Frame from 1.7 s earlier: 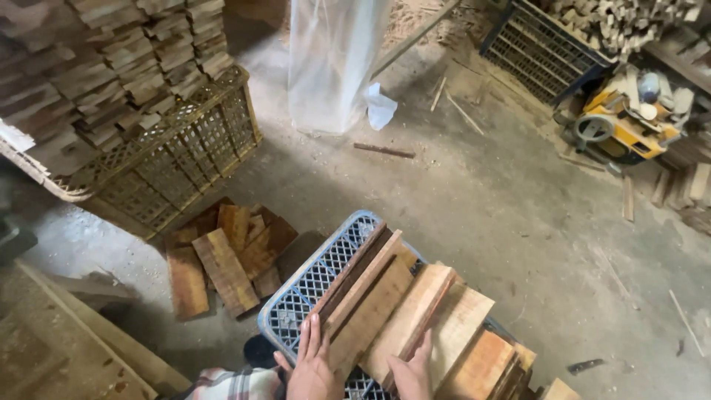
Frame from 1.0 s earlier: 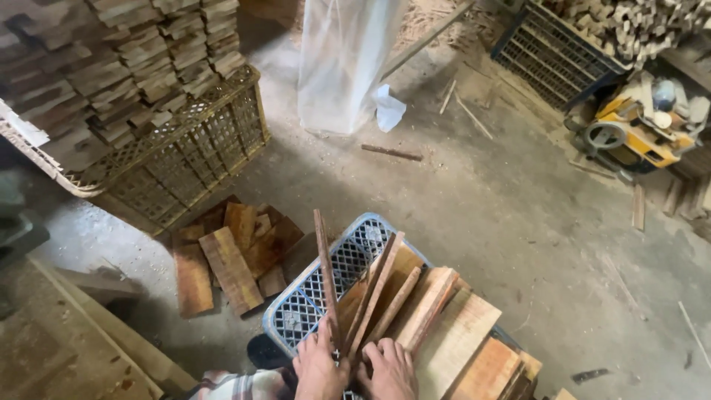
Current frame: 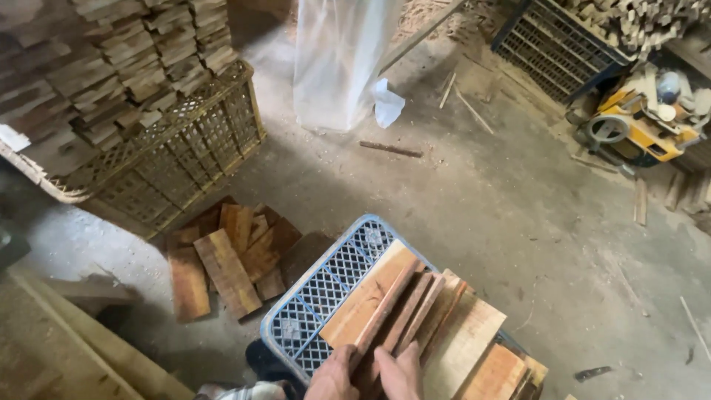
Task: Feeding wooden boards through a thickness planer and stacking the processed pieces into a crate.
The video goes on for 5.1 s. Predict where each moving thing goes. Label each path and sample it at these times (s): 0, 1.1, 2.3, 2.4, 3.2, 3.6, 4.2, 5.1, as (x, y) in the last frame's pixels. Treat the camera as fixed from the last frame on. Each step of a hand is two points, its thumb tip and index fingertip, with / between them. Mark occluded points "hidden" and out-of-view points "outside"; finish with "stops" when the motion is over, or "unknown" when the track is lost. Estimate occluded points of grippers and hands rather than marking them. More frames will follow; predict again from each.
reddish-brown board: (383, 311) (359, 317) (351, 317) (346, 307) (332, 279) (332, 293) (359, 299) (370, 316)
wide pale tan board: (367, 296) (367, 296) (367, 296) (367, 296) (367, 296) (367, 296) (387, 301) (421, 388)
thin dark brown board: (405, 312) (397, 311) (392, 300) (386, 300) (358, 312) (372, 296) (407, 311) (416, 320)
short light brown board: (421, 313) (408, 320) (407, 315) (405, 314) (410, 311) (417, 316) stops
left hand: (359, 381)/(355, 351) (323, 330)/(329, 337) (335, 338)/(331, 339) (331, 331)/(320, 324) (306, 355)/(310, 331) (324, 354)/(307, 343) (325, 365)/(329, 345) (340, 380)/(340, 354)
right hand: (379, 350)/(400, 347) (375, 349)/(410, 342) (367, 334)/(406, 328) (371, 334)/(405, 337) (379, 343)/(388, 303) (351, 340)/(337, 304) (377, 360)/(368, 338) (368, 379)/(379, 317)

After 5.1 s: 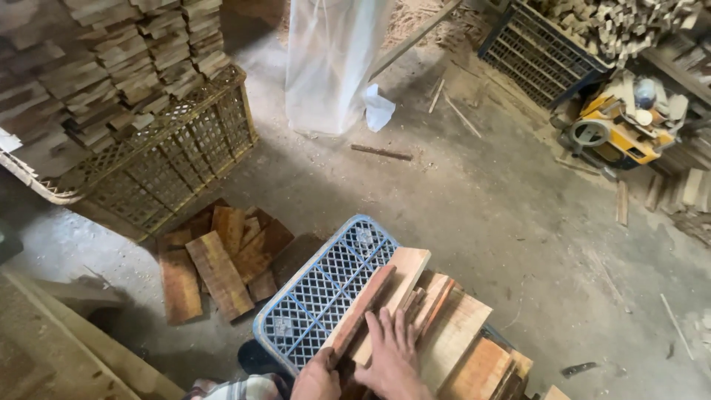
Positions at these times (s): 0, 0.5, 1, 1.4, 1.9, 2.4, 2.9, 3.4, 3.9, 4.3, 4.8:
reddish-brown board: (362, 312) (359, 322) (355, 336) hidden hidden hidden hidden hidden hidden hidden hidden
wide pale tan board: (392, 298) (404, 308) (468, 285) (249, 318) outside outside outside outside outside outside hidden
right hand: (359, 370)/(370, 311) (410, 366)/(414, 328) (513, 342)/(504, 311) (321, 363)/(292, 355) outside outside outside outside outside outside outside

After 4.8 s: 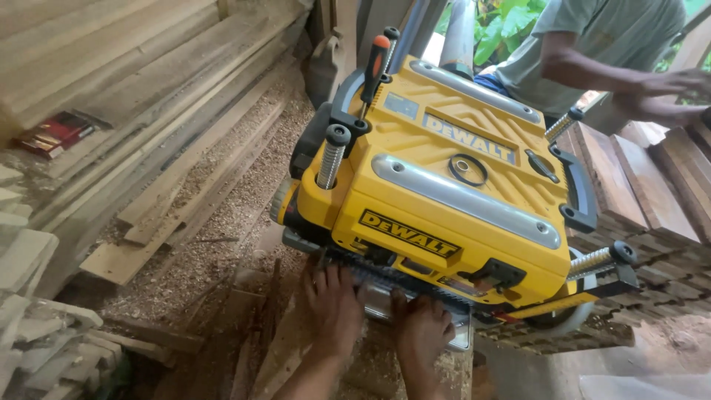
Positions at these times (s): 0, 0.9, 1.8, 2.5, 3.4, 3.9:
left hand: (367, 285)/(349, 270) (378, 364)/(348, 298) (377, 362)/(349, 297) (371, 357)/(346, 296) (385, 362)/(358, 300) (377, 359)/(351, 297)
right hand: (397, 293)/(412, 308) (367, 361)/(406, 318) (380, 360)/(406, 316) (375, 362)/(407, 317) (386, 362)/(415, 319) (403, 359)/(420, 322)

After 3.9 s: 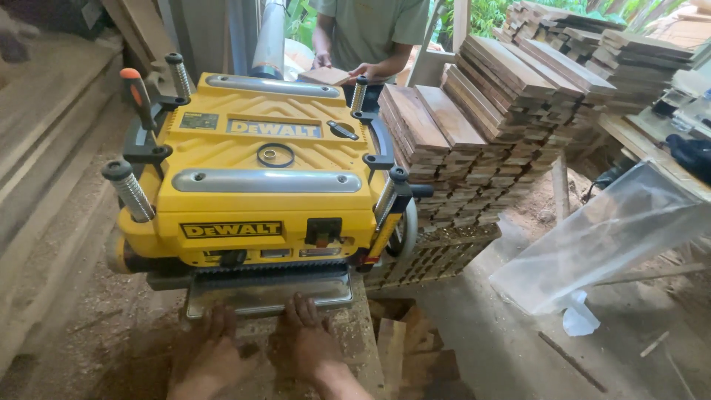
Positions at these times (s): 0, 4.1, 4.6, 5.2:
left hand: (265, 348)/(228, 307) outside outside outside

